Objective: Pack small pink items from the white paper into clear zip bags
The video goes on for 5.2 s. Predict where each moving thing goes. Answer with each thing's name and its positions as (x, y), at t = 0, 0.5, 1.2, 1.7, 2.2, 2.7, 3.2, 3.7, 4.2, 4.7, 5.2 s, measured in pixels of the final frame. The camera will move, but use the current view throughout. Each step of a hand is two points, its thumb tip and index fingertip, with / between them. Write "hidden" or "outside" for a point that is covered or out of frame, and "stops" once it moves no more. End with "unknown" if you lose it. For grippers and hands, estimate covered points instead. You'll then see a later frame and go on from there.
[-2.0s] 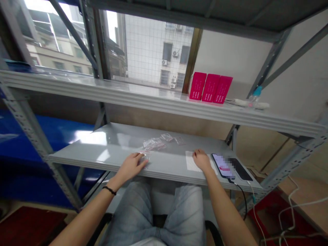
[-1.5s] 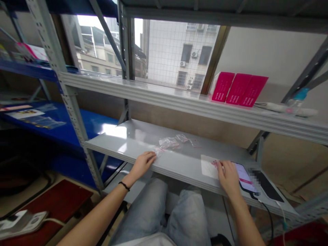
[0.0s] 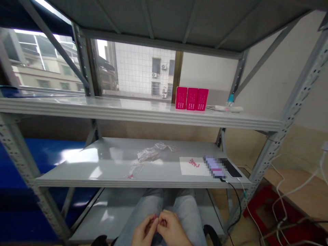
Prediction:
small clear zip bag: (157, 217) (159, 214) (155, 226) (157, 218) (149, 196) (158, 196) (136, 166) (131, 159) stops
small clear zip bag: (134, 172) (134, 172) (134, 172) (134, 172) (134, 172) (134, 172) (134, 172) (134, 172) (138, 183) (151, 216) (162, 216)
left hand: (159, 221)/(161, 221) (160, 219)/(159, 231) (156, 221)/(154, 231) (157, 217)/(158, 226) (150, 191)/(153, 185) (168, 196)/(158, 183) (134, 156)/(137, 158) (133, 160)/(131, 158) (140, 182)/(144, 183) (153, 207)/(150, 219) (155, 211)/(155, 210)
right hand: (156, 225)/(158, 231) (156, 218)/(159, 232) (161, 228)/(155, 235) (161, 219)/(154, 210) (156, 203)/(154, 203) (163, 196)/(160, 194) (194, 171)/(195, 182) (191, 157)/(191, 161) (186, 155)/(185, 156) (160, 218)/(158, 226) (163, 215)/(162, 223)

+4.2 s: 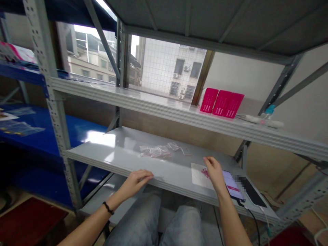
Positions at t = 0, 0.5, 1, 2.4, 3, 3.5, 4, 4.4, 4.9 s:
small clear zip bag: (151, 178) (160, 218) (170, 220) (168, 223) (171, 194) (168, 191) (151, 162) (145, 150) (146, 153)
left hand: (151, 177)/(154, 178) (160, 206)/(155, 216) (161, 211)/(160, 209) (166, 218)/(164, 225) (168, 194)/(171, 187) (174, 191)/(165, 179) unknown
right hand: (202, 161)/(200, 162) (166, 220)/(161, 226) (168, 217)/(165, 224) (166, 228)/(161, 235) (171, 197)/(169, 189) (174, 194)/(167, 190) (204, 181)/(202, 191) (204, 162)/(204, 165) (211, 161)/(209, 163)

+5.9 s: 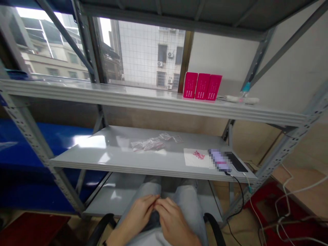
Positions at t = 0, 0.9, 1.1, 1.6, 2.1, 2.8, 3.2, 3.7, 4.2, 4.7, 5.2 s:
small clear zip bag: (155, 206) (158, 208) (163, 186) (185, 154) (185, 155) (184, 155) (184, 155) (186, 155) (184, 155) stops
right hand: (161, 216)/(150, 210) (178, 200)/(171, 197) (204, 161)/(201, 160) (202, 158)/(200, 158) (202, 158)/(200, 158) (202, 158)/(200, 158) (203, 157)/(201, 158) (198, 149)/(196, 150) (203, 152)/(200, 152) (198, 155)/(197, 156) (198, 154)/(196, 155)

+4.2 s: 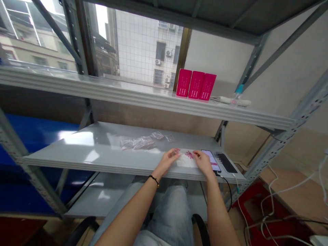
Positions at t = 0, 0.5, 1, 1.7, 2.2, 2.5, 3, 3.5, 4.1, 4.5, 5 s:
small clear zip bag: (175, 156) (172, 156) (171, 157) (170, 158) (138, 211) (142, 209) (147, 216) (151, 215) (166, 163) stops
left hand: (180, 155)/(181, 152) (174, 151)/(177, 150) (174, 151)/(176, 150) (171, 152)/(176, 153) (145, 197)/(146, 205) (146, 200)/(144, 206) (151, 204)/(146, 213) (154, 198)/(154, 202) (163, 154)/(162, 160) (159, 155)/(159, 155) (138, 145)/(139, 148)
right hand: (194, 153)/(191, 153) (190, 156)/(188, 157) (189, 155)/(187, 156) (178, 156)/(174, 154) (148, 201)/(148, 198) (149, 201)/(152, 206) (147, 205)/(151, 211) (155, 199)/(158, 209) (170, 188)/(169, 196) (173, 187)/(175, 196) (168, 185)/(166, 178)

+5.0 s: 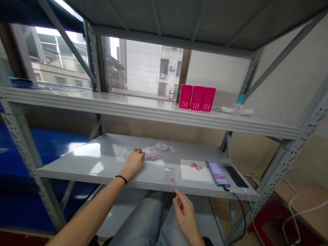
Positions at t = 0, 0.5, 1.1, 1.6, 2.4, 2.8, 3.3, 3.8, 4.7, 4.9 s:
small clear zip bag: (134, 152) (150, 220) (147, 227) (148, 233) (174, 178) (190, 165) stops
left hand: (144, 156)/(145, 159) (144, 221)/(156, 209) (146, 240)/(154, 215) outside/(154, 220) (172, 182)/(177, 174) (194, 159)/(194, 158) (196, 162)/(195, 160) stops
right hand: (174, 199)/(172, 191) (162, 225)/(154, 218) outside/(142, 241) outside (203, 169)/(200, 168) (199, 168)/(198, 169) stops

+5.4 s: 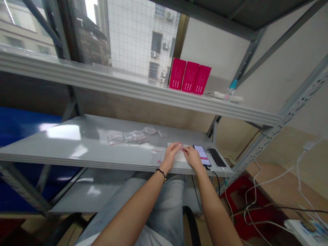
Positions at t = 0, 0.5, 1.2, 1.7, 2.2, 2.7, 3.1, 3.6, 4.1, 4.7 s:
small clear zip bag: (177, 150) (177, 151) (178, 151) (177, 151) (177, 150) (177, 150) (177, 151) (178, 152) (181, 155) (132, 200)
left hand: (180, 146)/(182, 145) (180, 146)/(182, 145) (180, 146)/(182, 145) (180, 146)/(181, 145) (181, 147)/(182, 145) (180, 146)/(182, 145) (180, 146)/(182, 146) (181, 147)/(183, 146) (183, 148)/(185, 146) (132, 191)/(132, 196)
right hand: (184, 151)/(183, 151) (185, 151)/(184, 152) (185, 151)/(184, 152) (185, 151)/(183, 152) (183, 141)/(180, 143) (186, 150)/(184, 151) (185, 150)/(184, 151) (184, 140)/(182, 141) (185, 150)/(183, 151) (138, 193)/(139, 198)

